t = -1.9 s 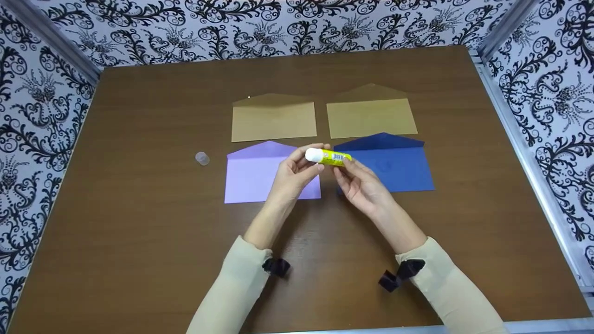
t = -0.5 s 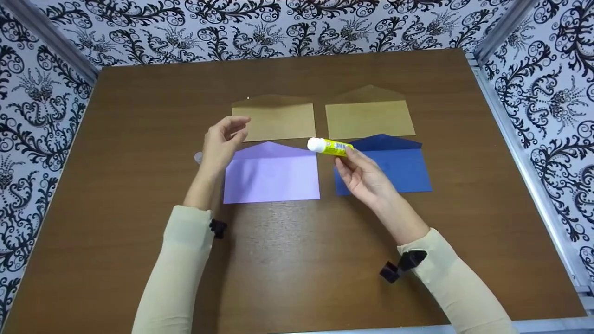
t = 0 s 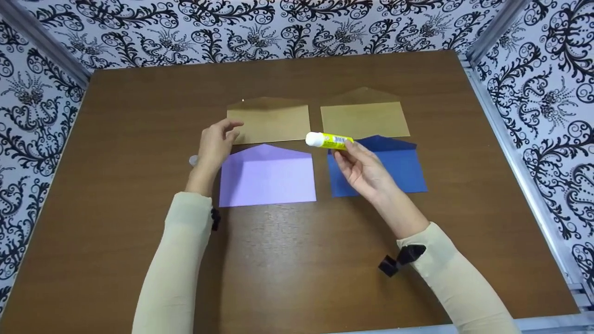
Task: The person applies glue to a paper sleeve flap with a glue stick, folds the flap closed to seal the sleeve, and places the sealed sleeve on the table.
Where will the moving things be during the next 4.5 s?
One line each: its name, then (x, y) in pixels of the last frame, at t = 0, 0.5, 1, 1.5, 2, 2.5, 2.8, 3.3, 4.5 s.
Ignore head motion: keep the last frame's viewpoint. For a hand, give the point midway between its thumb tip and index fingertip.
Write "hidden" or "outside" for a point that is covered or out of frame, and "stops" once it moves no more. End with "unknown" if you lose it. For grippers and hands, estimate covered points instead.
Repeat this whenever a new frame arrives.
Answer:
yellow glue stick: (329, 141) (325, 123) (312, 108) (304, 102) (289, 109) (279, 111) (279, 112) (279, 115) (273, 110)
left hand: (242, 129) (241, 136) (246, 139) (252, 141) (255, 142) stops
right hand: (346, 143) (342, 122) (325, 100) (311, 94) (290, 103) (277, 106) (275, 108) (275, 111) (270, 106)

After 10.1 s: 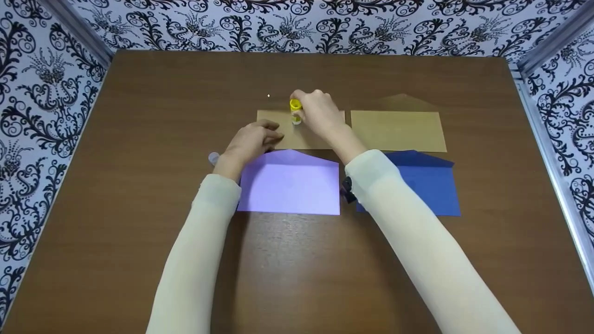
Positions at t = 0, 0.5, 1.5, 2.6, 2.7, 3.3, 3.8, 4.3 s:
yellow glue stick: (296, 111) (299, 118) (335, 104) (364, 111) (366, 112) (369, 115) (370, 116) (378, 116)
left hand: (282, 142) (282, 143) (282, 141) (295, 122) (295, 122) (301, 134) stops
right hand: (293, 109) (297, 115) (341, 101) (377, 111) (378, 111) (382, 115) (384, 116) (392, 115)

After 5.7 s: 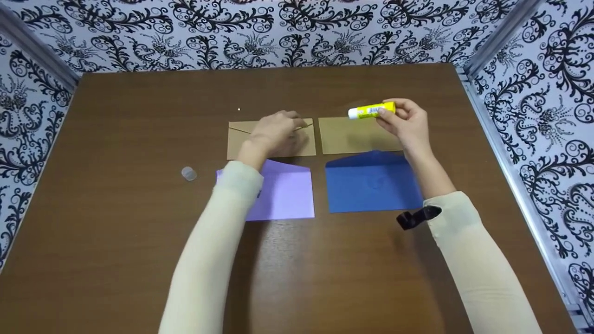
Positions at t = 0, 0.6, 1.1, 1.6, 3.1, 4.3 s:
yellow glue stick: (372, 110) (376, 112) (376, 116) (371, 117) (373, 128) (373, 122)
left hand: (307, 134) (341, 144) (340, 149) stops
right hand: (383, 109) (383, 111) (382, 113) (373, 115) (375, 132) (373, 122)

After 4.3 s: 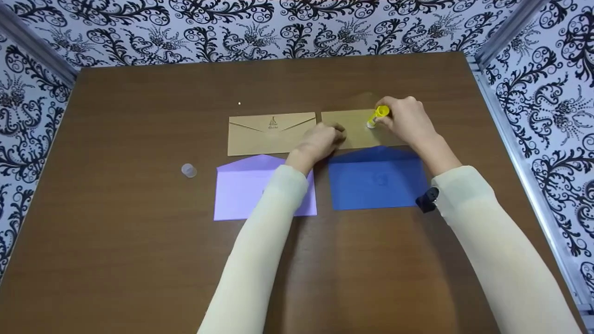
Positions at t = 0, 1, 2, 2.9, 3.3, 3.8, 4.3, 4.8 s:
yellow glue stick: (378, 116) (366, 112) (375, 117) (368, 119) (367, 118) (365, 115) (366, 113) (371, 113)
right hand: (378, 116) (368, 111) (377, 115) (368, 118) (366, 116) (366, 113) (367, 112) (373, 110)

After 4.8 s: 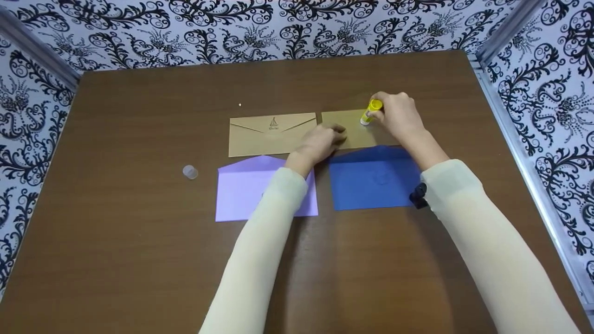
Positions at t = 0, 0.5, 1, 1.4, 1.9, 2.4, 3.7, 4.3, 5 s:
yellow glue stick: (371, 112) (376, 112) (378, 113) (379, 114) (378, 117) (377, 118) (386, 114) (391, 111) (397, 106)
left hand: (346, 143) (345, 144) (346, 144) (344, 144) (345, 144) (346, 144) (342, 146) (345, 131) (342, 126)
right hand: (373, 110) (377, 111) (380, 112) (380, 114) (380, 115) (379, 117) (391, 112) (395, 109) (402, 104)

